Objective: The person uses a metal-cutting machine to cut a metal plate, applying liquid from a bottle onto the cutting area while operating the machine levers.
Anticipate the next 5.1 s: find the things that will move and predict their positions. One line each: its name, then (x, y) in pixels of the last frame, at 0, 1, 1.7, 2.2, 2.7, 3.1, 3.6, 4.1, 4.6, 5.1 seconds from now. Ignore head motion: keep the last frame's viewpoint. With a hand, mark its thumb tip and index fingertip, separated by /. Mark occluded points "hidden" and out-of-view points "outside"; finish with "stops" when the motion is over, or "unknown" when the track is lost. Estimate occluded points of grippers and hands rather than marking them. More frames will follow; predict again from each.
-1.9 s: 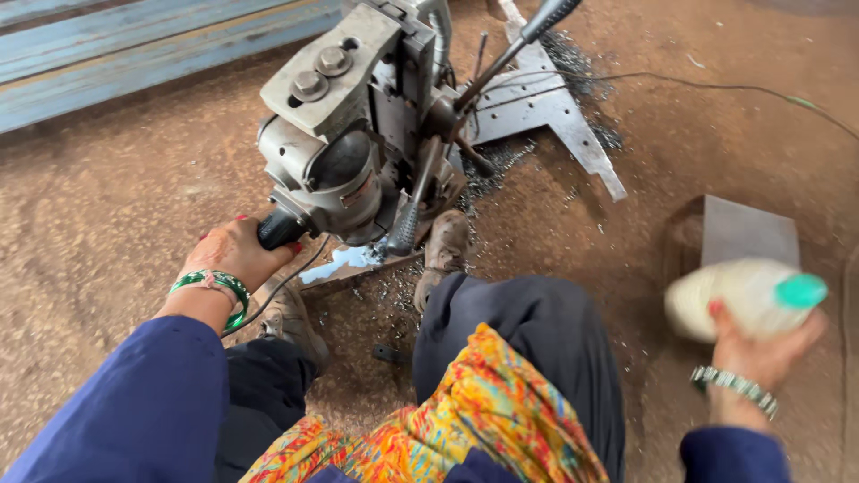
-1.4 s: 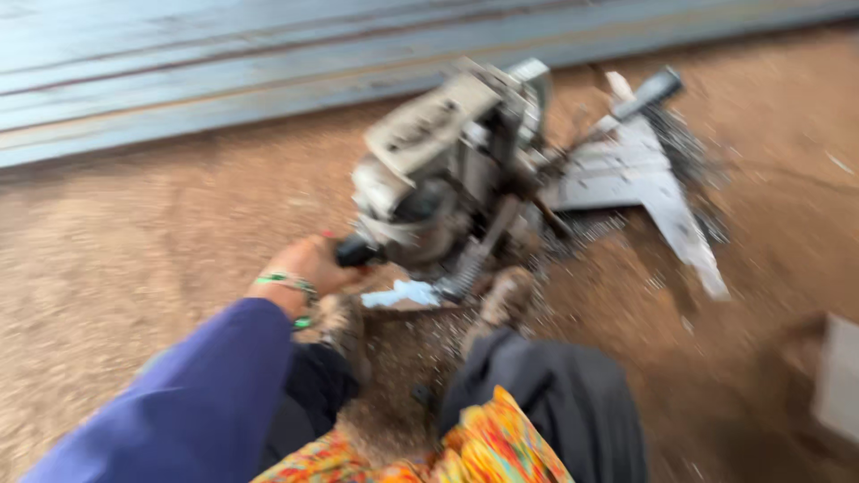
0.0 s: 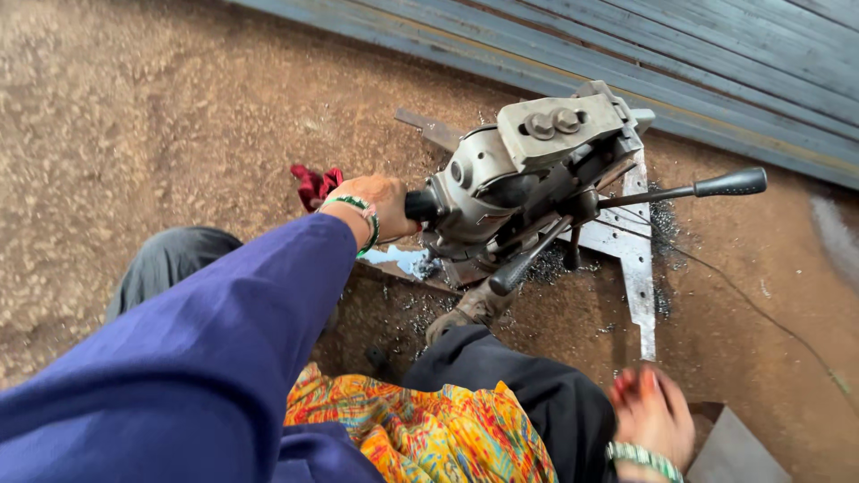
three-spoke drill feed lever with black grips: (582, 205) (580, 208) (585, 199) (586, 206) (580, 194) stops
right hand: (643, 378)/(642, 371) (529, 246)/(533, 252) (530, 243)/(528, 257) (526, 241)/(527, 256) (522, 242)/(522, 253) (520, 237)/(521, 249) (521, 240)/(536, 251) (521, 240)/(535, 249) stops

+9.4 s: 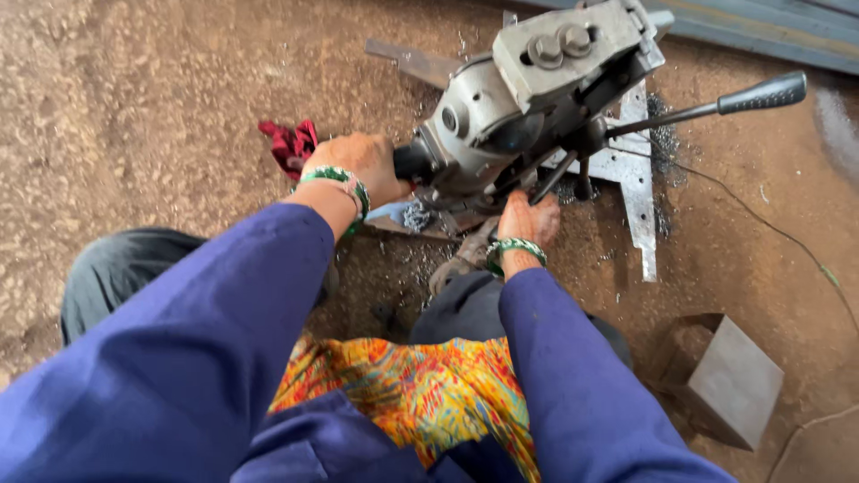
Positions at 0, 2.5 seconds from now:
left hand: (409, 194)/(382, 172) (456, 231)/(441, 204)

